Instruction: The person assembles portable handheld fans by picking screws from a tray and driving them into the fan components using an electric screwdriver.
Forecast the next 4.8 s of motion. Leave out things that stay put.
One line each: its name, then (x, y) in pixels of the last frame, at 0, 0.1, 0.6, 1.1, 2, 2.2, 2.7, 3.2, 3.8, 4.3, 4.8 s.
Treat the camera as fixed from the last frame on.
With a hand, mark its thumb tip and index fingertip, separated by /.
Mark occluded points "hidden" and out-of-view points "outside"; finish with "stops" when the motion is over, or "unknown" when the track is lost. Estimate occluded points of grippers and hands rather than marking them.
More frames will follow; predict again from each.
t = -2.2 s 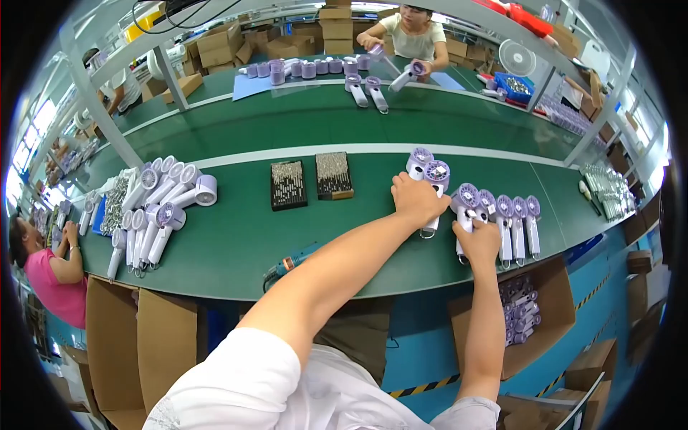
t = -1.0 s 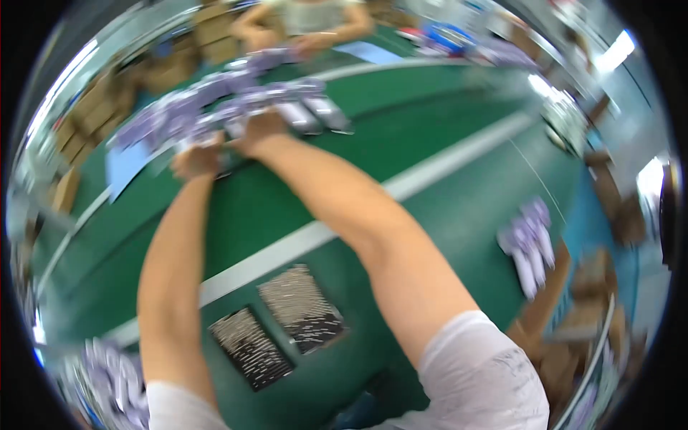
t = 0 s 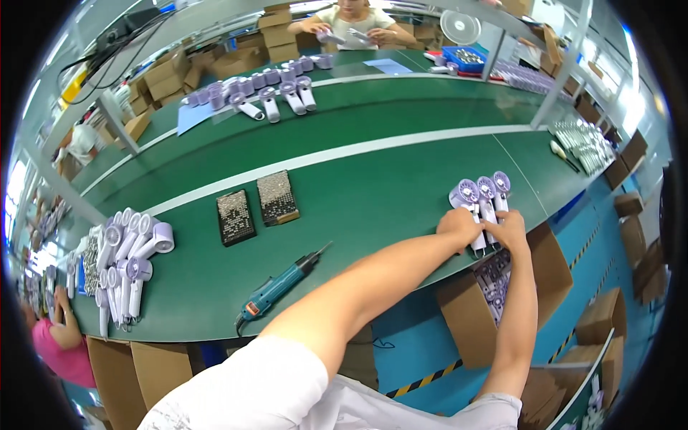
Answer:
teal electric screwdriver: (279, 286) (279, 286) (279, 286) (279, 286) (279, 286) (279, 286) (281, 284) (308, 235) (215, 184) (217, 183) (216, 189)
white and purple handheld fan: (136, 286) (136, 286) (136, 286) (136, 286) (136, 286) (136, 286) (141, 283) (169, 269) (191, 227) (194, 234) (201, 235)
white and purple handheld fan: (471, 213) (469, 212) (359, 152) (243, 126) (205, 131) hidden hidden hidden hidden hidden hidden
pair of white and purple fans: (496, 203) (493, 202) (434, 148) (349, 90) (316, 102) (316, 102) (316, 102) hidden hidden hidden hidden
left hand: (486, 225)/(467, 234) (481, 223)/(469, 231) (370, 160)/(362, 173) (251, 123)/(249, 130) (165, 226)/(163, 215) (132, 297)/(125, 288) (146, 297)/(138, 294) (175, 270)/(182, 270) (188, 235)/(204, 228) (189, 236)/(209, 231) (206, 250)/(215, 242)
right hand: (483, 225)/(497, 217) (481, 222)/(495, 215) (430, 164)/(443, 162) (344, 102)/(361, 102) (354, 282)/(345, 277) (305, 289)/(273, 280) (298, 283)/(275, 273) (308, 213)/(293, 210) (214, 159)/(208, 177) (215, 167)/(213, 176) (208, 178)/(208, 188)

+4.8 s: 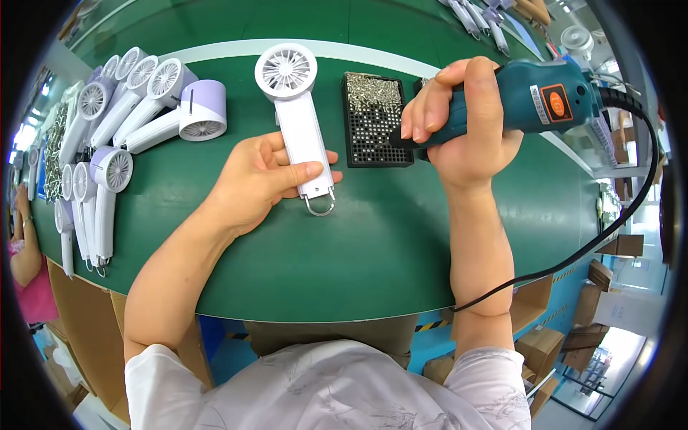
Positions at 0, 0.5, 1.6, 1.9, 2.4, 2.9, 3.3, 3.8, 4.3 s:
teal electric screwdriver: (500, 105) (486, 101) (489, 109) (514, 152) (485, 221) (451, 250) (434, 273) (438, 215) (453, 207)
white and purple handheld fan: (300, 124) (302, 127) (315, 125) (315, 126) (314, 126) (315, 127) (313, 125) (317, 125) (323, 120)
left hand: (321, 162)/(321, 143) (321, 169)/(319, 149) (330, 159)/(329, 147) (331, 160)/(331, 148) (330, 161)/(333, 146) (334, 156)/(332, 149) (330, 156)/(331, 150) (335, 158)/(334, 147) (339, 155)/(338, 144)
right hand: (484, 66)/(444, 72) (474, 61)/(435, 70) (457, 65)/(443, 74) (516, 95)/(481, 101) (443, 168)/(420, 157) (406, 208)/(382, 183) (405, 289)/(391, 229) (392, 154)/(394, 170) (388, 160)/(383, 175)

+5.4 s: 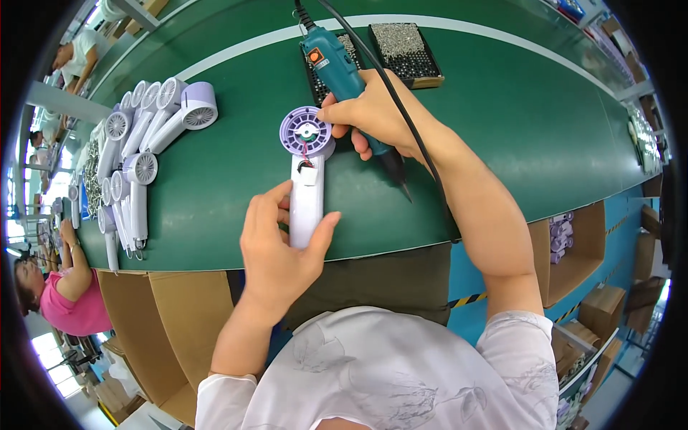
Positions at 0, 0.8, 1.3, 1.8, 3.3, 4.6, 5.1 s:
teal electric screwdriver: (353, 97) (355, 86) outside outside outside (286, 60) (501, 21)
white and purple handheld fan: (306, 177) (325, 179) (340, 182) (339, 180) (339, 179) (337, 197) (345, 184)
left hand: (321, 217)/(294, 189) (310, 175)/(311, 123) (328, 175)/(336, 119) (328, 178)/(336, 118) (329, 175)/(337, 115) (314, 167)/(311, 90) (335, 178)/(341, 120)
right hand: (319, 115)/(333, 114) (322, 114)/(343, 112) outside outside outside (216, 124)/(238, 112) outside

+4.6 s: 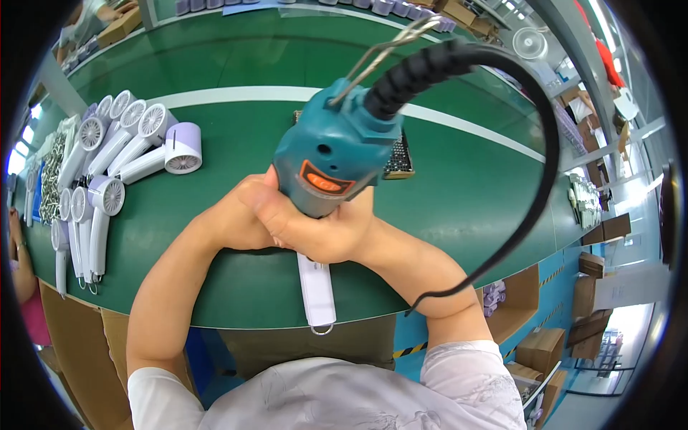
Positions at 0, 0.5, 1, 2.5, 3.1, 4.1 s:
teal electric screwdriver: (328, 161) (491, 145) (478, 144) (487, 175) (458, 175) (407, 147)
white and purple handheld fan: (314, 269) (326, 260) (324, 259) (341, 258) (342, 260) (353, 254)
left hand: (295, 238)/(304, 164) (317, 254)/(329, 202) (316, 254)/(326, 200) (329, 252)/(343, 200) (333, 255)/(343, 202) (342, 245)/(349, 192)
right hand: (248, 205)/(269, 196) (476, 111)/(469, 115) (471, 112)/(457, 118) (498, 128)/(471, 140) (447, 138)/(426, 141) (370, 128)/(372, 139)

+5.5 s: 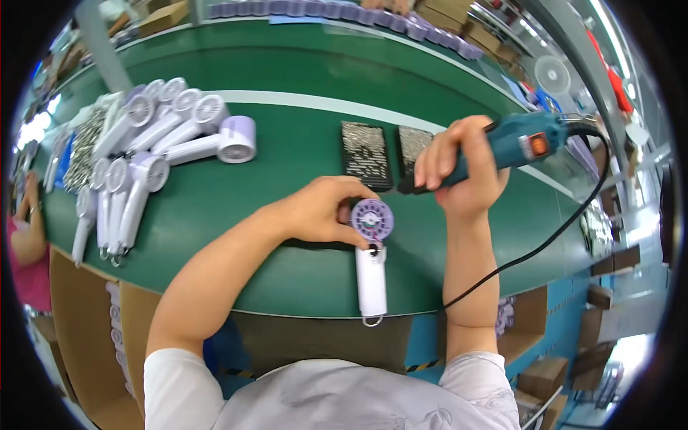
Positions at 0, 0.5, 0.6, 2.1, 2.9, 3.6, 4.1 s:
teal electric screwdriver: (489, 150) (493, 168) (486, 165) (467, 153) (465, 145) (492, 175) (484, 175)
right hand: (462, 129)/(456, 136) (488, 140)/(476, 143) (478, 136)/(463, 139) (455, 125)/(445, 131) (446, 117)/(439, 125) (501, 137)/(470, 148) (482, 136)/(459, 150)

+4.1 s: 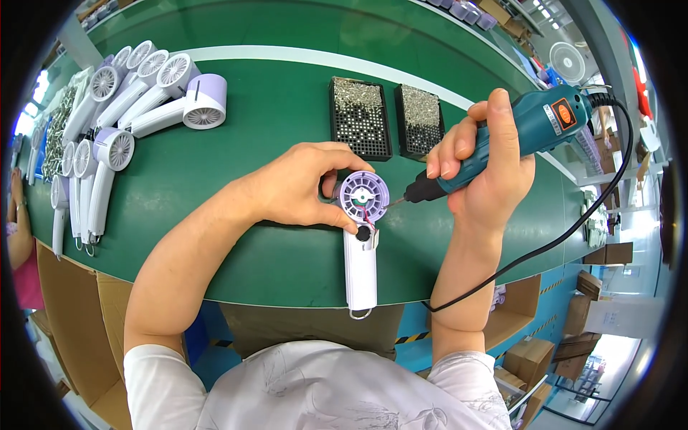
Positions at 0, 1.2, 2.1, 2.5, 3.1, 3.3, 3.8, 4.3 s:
teal electric screwdriver: (503, 143) (474, 151) (416, 285) (405, 273) (546, 216) (551, 206) (553, 193) (510, 156)
white and purple handheld fan: (362, 239) (361, 247) (365, 250) (383, 237) (546, 200) (552, 191) (552, 178) (572, 190)
left hand: (351, 232)/(371, 178) (368, 217)/(381, 168) (371, 226)/(370, 168) (349, 225)/(346, 167) (344, 195)/(338, 168) (332, 185)/(326, 165) (329, 178)/(322, 164) (335, 162)/(329, 147)
right hand: (504, 93)/(471, 107) (448, 129)/(447, 139) (394, 285)/(418, 270) (403, 277)/(425, 252) (537, 222)/(542, 226) (544, 213)/(545, 217) (547, 197)/(550, 205) (511, 156)/(514, 133)

